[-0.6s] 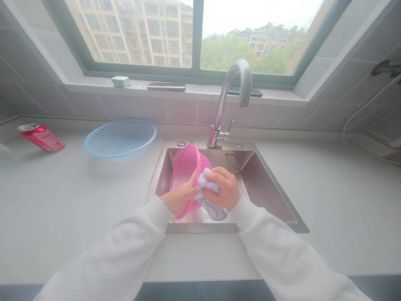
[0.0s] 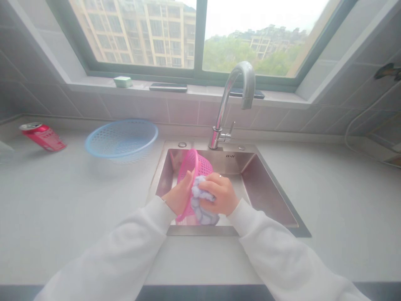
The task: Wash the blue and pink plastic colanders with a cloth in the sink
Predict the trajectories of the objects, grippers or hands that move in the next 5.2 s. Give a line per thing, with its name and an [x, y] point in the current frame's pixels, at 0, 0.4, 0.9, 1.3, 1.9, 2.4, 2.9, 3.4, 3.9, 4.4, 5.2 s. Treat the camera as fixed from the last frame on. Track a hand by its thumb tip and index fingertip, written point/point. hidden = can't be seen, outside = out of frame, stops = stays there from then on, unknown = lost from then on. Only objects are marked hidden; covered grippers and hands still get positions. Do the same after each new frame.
pink plastic colander: [192, 179] [206, 184] [198, 177] [196, 182] [196, 182] [196, 181] [197, 180] [196, 183] [190, 175] [186, 177] [188, 178]
lavender checked cloth: [203, 199] [231, 175] [227, 176] [225, 176] [224, 179] [213, 192] [223, 178] [222, 179] [208, 195] [203, 198] [200, 201]
left hand: [191, 168]/[212, 171] [213, 214]/[217, 177] [200, 192]/[204, 160] [199, 193]/[200, 159] [200, 217]/[212, 177] unknown
right hand: [202, 193]/[197, 190] [233, 159]/[234, 156] [236, 160]/[236, 158] [234, 161]/[234, 159] [224, 169]/[223, 162] [211, 181]/[208, 173] [228, 162]/[228, 161] [227, 162]/[227, 161] [211, 187]/[207, 180] [206, 192]/[202, 188] [202, 194]/[199, 189]

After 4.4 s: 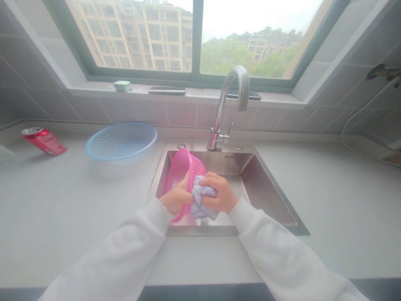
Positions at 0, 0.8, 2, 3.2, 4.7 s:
pink plastic colander: [185, 178] [187, 179] [195, 184] [186, 177] [197, 184]
lavender checked cloth: [202, 198] [200, 202] [224, 177] [211, 185] [220, 183]
left hand: [201, 203]/[206, 169] [193, 172]/[211, 178] [189, 172]/[198, 163] [200, 207]/[210, 174] [204, 199]/[209, 172]
right hand: [204, 193]/[200, 188] [201, 194]/[198, 190] [230, 162]/[231, 161] [213, 178]/[211, 172] [224, 163]/[225, 163]

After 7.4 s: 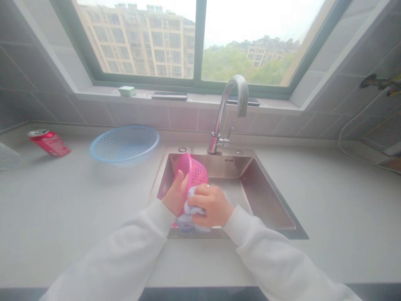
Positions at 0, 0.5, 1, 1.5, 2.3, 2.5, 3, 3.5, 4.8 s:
pink plastic colander: [190, 178] [198, 190] [193, 182] [197, 187] [189, 182] [186, 183] [189, 183] hidden [194, 185]
lavender checked cloth: [191, 211] [222, 187] [220, 184] [219, 184] [218, 184] [212, 186] [214, 193] [200, 203] [222, 181]
left hand: [184, 168]/[209, 170] [205, 200]/[212, 176] [187, 178]/[198, 166] [196, 186]/[202, 167] [206, 221]/[214, 185] [206, 203]/[212, 180] [203, 189]/[214, 191] unknown
right hand: [195, 206]/[192, 204] [223, 169]/[222, 169] [224, 168]/[224, 168] [224, 168]/[223, 168] [219, 172]/[216, 168] [211, 180]/[208, 175] [215, 179]/[213, 173] [201, 196]/[206, 201] [227, 167]/[231, 170]

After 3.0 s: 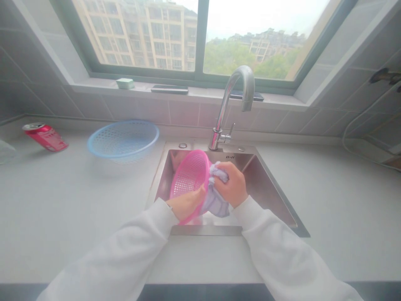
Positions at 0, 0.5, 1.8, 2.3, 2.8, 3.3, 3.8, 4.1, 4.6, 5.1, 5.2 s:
pink plastic colander: [190, 181] hidden [195, 182] [188, 181] [192, 177] [194, 177] [200, 192] [200, 184] [196, 182] [188, 179] [189, 179]
lavender checked cloth: [215, 191] [201, 201] [223, 179] [213, 195] [199, 203] [195, 207] [224, 179] [226, 176] [222, 178] [208, 196] [220, 186]
right hand: [216, 176]/[214, 170] [202, 194]/[208, 198] [229, 164]/[233, 168] [214, 179]/[214, 180] [203, 196]/[204, 199] [200, 202]/[205, 204] [229, 162]/[233, 167] [233, 160]/[237, 165] [231, 160]/[235, 166] [208, 184]/[209, 186] [220, 169]/[223, 172]

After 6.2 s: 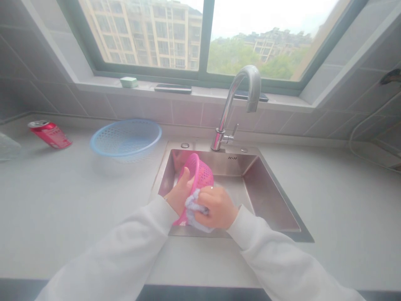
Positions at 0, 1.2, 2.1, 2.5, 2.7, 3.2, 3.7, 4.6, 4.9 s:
pink plastic colander: [196, 180] [196, 183] [189, 182] [189, 187] [190, 180] [193, 189] [195, 192] [197, 179] [196, 187]
lavender checked cloth: [196, 211] [223, 183] [199, 193] [211, 193] [196, 201] [207, 195] [219, 189] [222, 182] [221, 187]
left hand: [188, 165]/[216, 175] [191, 171]/[205, 171] [193, 168]/[212, 178] [195, 171]/[214, 181] [189, 165]/[215, 180] [193, 169]/[216, 184] [195, 171]/[218, 181] [185, 170]/[206, 167] [197, 182]/[205, 167]
right hand: [201, 206]/[208, 208] [229, 164]/[233, 170] [199, 197]/[193, 189] [209, 187]/[203, 179] [200, 204]/[192, 202] [206, 193]/[200, 188] [218, 176]/[212, 170] [226, 170]/[224, 168] [225, 170]/[223, 168]

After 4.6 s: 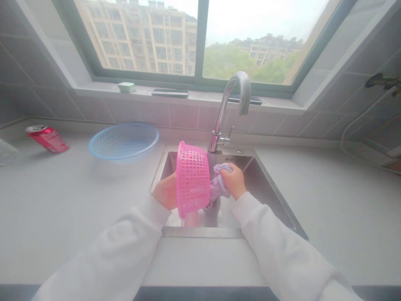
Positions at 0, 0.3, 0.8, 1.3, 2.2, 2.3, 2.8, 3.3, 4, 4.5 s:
pink plastic colander: [193, 179] [193, 187] [191, 183] [191, 190] [193, 193] [196, 193] [193, 176] [196, 186] [189, 193] [190, 192]
lavender checked cloth: [219, 182] [218, 188] [191, 209] [202, 197] [215, 190] [221, 190] [220, 185] [220, 183] [212, 191] [214, 190]
left hand: [181, 170]/[202, 168] [193, 183]/[201, 168] [196, 174]/[209, 181] [199, 177]/[213, 182] [199, 179]/[212, 181] [199, 179]/[214, 183] [172, 168]/[201, 166] [197, 189]/[204, 170] [195, 174]/[211, 184] [190, 170]/[214, 178]
right hand: [222, 171]/[221, 168] [222, 171]/[220, 169] [197, 210]/[190, 208] [203, 197]/[198, 194] [216, 174]/[212, 167] [222, 169]/[220, 166] [223, 170]/[221, 168] [222, 171]/[219, 168] [212, 183]/[206, 176] [211, 180]/[206, 173]

